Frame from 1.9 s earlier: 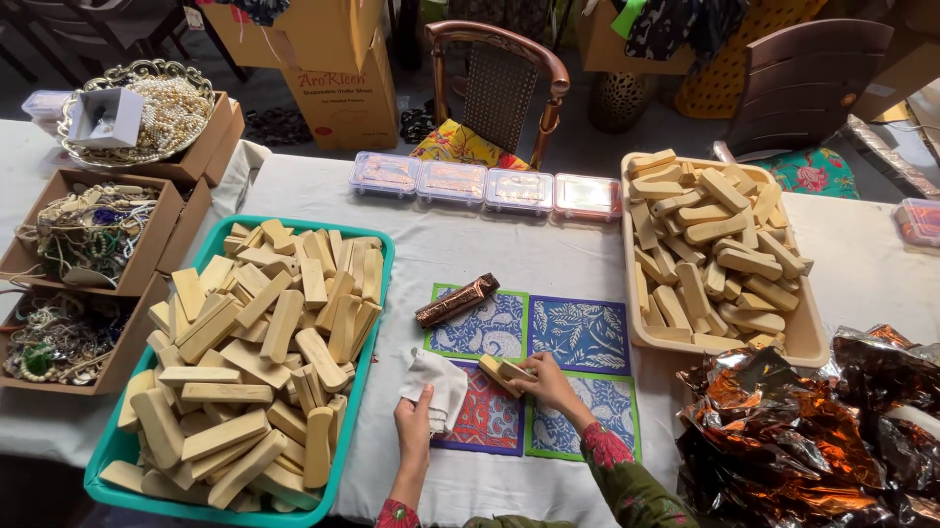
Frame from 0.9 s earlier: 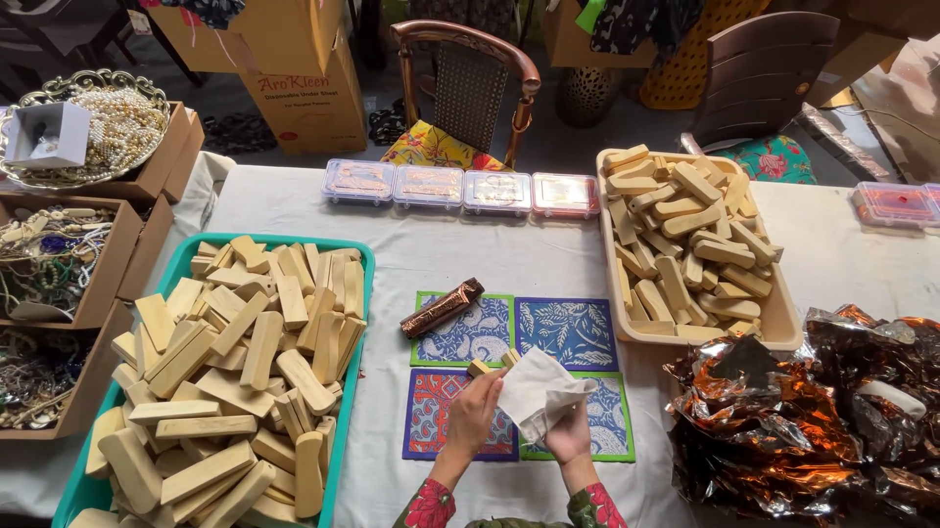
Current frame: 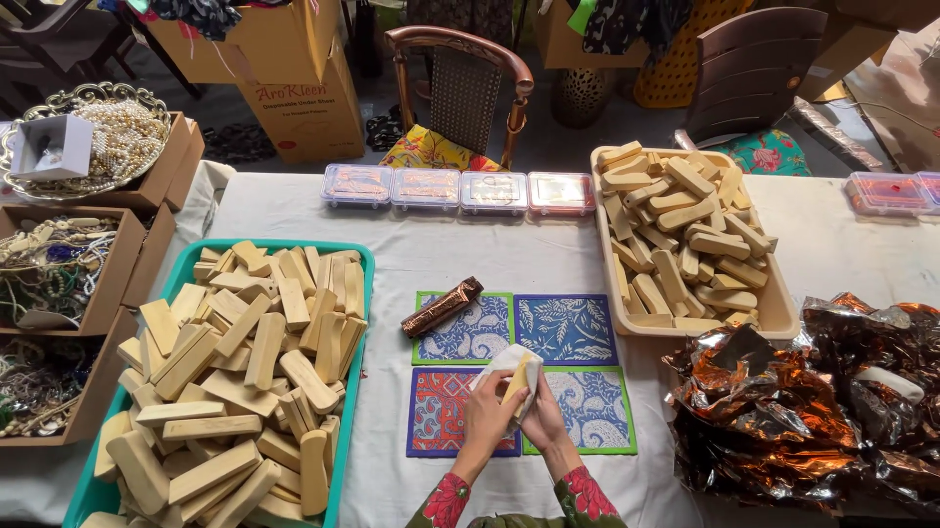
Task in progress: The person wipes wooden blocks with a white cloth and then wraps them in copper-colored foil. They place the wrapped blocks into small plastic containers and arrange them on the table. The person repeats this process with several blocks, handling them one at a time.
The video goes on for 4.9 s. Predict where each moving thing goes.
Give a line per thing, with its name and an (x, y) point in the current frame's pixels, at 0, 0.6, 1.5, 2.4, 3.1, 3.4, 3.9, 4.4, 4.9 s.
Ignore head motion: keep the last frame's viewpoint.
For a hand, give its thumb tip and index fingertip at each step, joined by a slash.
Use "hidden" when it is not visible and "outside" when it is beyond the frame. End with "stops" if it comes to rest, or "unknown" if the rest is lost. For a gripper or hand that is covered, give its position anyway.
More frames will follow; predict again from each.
white cloth: (507, 368) (504, 402) (511, 396) (510, 391) (531, 403) (528, 377) (524, 365) (518, 409) (540, 372)
pale wooden block: (519, 377) (522, 368) (511, 373) (518, 378) (517, 389) (515, 384) (533, 389) (504, 373) (537, 385)
left hand: (516, 382)/(502, 370) (520, 400)/(502, 363) (529, 409)/(511, 367) (536, 411)/(513, 375) (508, 393)/(506, 367) (499, 387)/(497, 396) (529, 405)/(500, 376) (502, 374)/(473, 343) (539, 412)/(527, 388)
right hand: (546, 369)/(523, 356) (529, 376)/(518, 366) (530, 374)/(508, 369) (537, 370)/(517, 368) (535, 374)/(524, 373) (555, 367)/(537, 356) (553, 358)/(542, 346) (529, 378)/(517, 373) (559, 364)/(542, 358)

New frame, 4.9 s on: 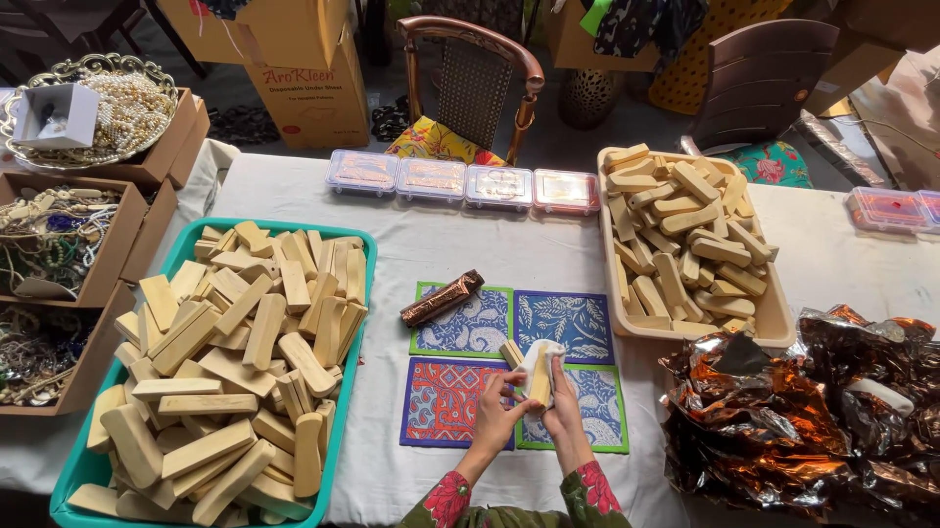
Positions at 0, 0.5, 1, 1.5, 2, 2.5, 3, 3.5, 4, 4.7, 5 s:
white cloth: (542, 367) (523, 405) (557, 372) (522, 388) (541, 403) (589, 385) (580, 383) (547, 362) (521, 386) (557, 369) (539, 378)
pale wooden block: (539, 378) (509, 370) (554, 405) (522, 355) (525, 391) (503, 371) (490, 374) stops
pale wooden block: (513, 355) (513, 355) (513, 355) (513, 355) (513, 355) (513, 355) (523, 341) (552, 377) (506, 357) (542, 393) (526, 380)
left hand: (539, 405)/(529, 381) (526, 389)/(500, 339) (551, 427)/(550, 403) (527, 393)/(504, 341) (507, 392)/(510, 372) (495, 363)/(495, 349) (503, 355)/(500, 343) (544, 402)/(542, 387) (514, 385)/(489, 343) (537, 415)/(537, 379) (527, 405)/(513, 362)
right hand: (561, 360)/(544, 353) (532, 376)/(522, 369) (574, 368)/(561, 360) (537, 370)/(527, 360) (540, 376)/(531, 374) (601, 381)/(589, 367) (609, 378)/(587, 358) (569, 357)/(554, 352) (527, 372)/(517, 365) (572, 363)/(560, 356) (550, 365)/(538, 357)

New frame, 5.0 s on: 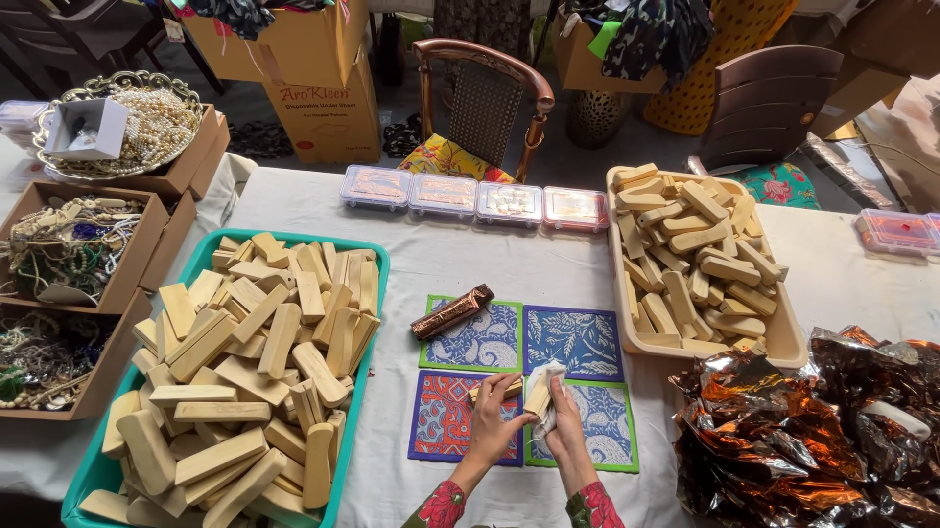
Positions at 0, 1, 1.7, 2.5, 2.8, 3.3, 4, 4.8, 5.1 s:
white cloth: (546, 393) (569, 386) (529, 409) (576, 381) (549, 416) (534, 410) (557, 392) (529, 401) (553, 401)
pale wooden block: (538, 393) (556, 407) (532, 369) (573, 406) (548, 388) (515, 380) (552, 410) (515, 389) (511, 399)
left hand: (535, 420)/(522, 376) (535, 406)/(541, 396) (528, 402)/(508, 363) (571, 437)/(568, 408) (550, 419)/(532, 388) (517, 398)/(500, 360) (550, 436)/(543, 406) (515, 396)/(501, 375) (506, 390)/(497, 378)
right hand: (558, 380)/(546, 372) (576, 379)/(569, 372) (540, 388)/(531, 379) (586, 383)/(570, 378) (556, 388)/(540, 387) (535, 404)/(524, 397) (572, 391)/(556, 385) (529, 399)/(521, 393) (559, 397)/(573, 392)

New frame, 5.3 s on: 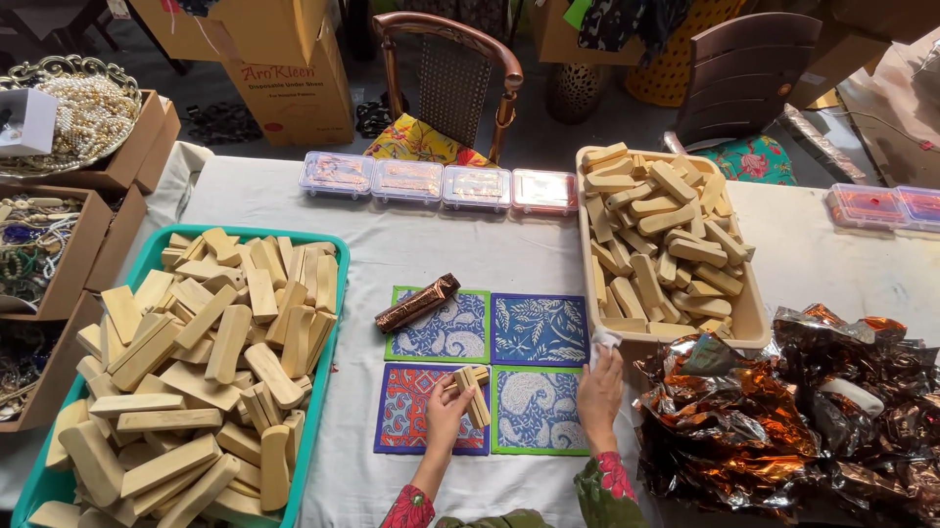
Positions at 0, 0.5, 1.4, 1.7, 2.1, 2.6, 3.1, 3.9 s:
white cloth: (604, 349) (619, 370) stops
pale wooden block: (467, 380) (467, 380) (467, 380) (473, 381) (492, 381) (496, 378) (503, 369) (493, 372)
pale wooden block: (473, 396) (472, 397) (519, 375) (545, 381) (504, 385) (507, 380) (505, 375) (492, 381)
left hand: (470, 388)/(459, 374) (472, 388)/(459, 375) (494, 385)/(491, 372) (468, 395)/(465, 373) (491, 384)/(489, 372) (502, 399)/(490, 368) (490, 392)/(493, 362) (474, 388)/(471, 363)
right hand: (582, 367)/(599, 357) (581, 374)/(616, 354) (503, 386)/(517, 360) (546, 376)/(541, 371) (505, 383)/(500, 371) (507, 380)/(500, 369) (516, 382)/(526, 364) (510, 388)/(506, 362)

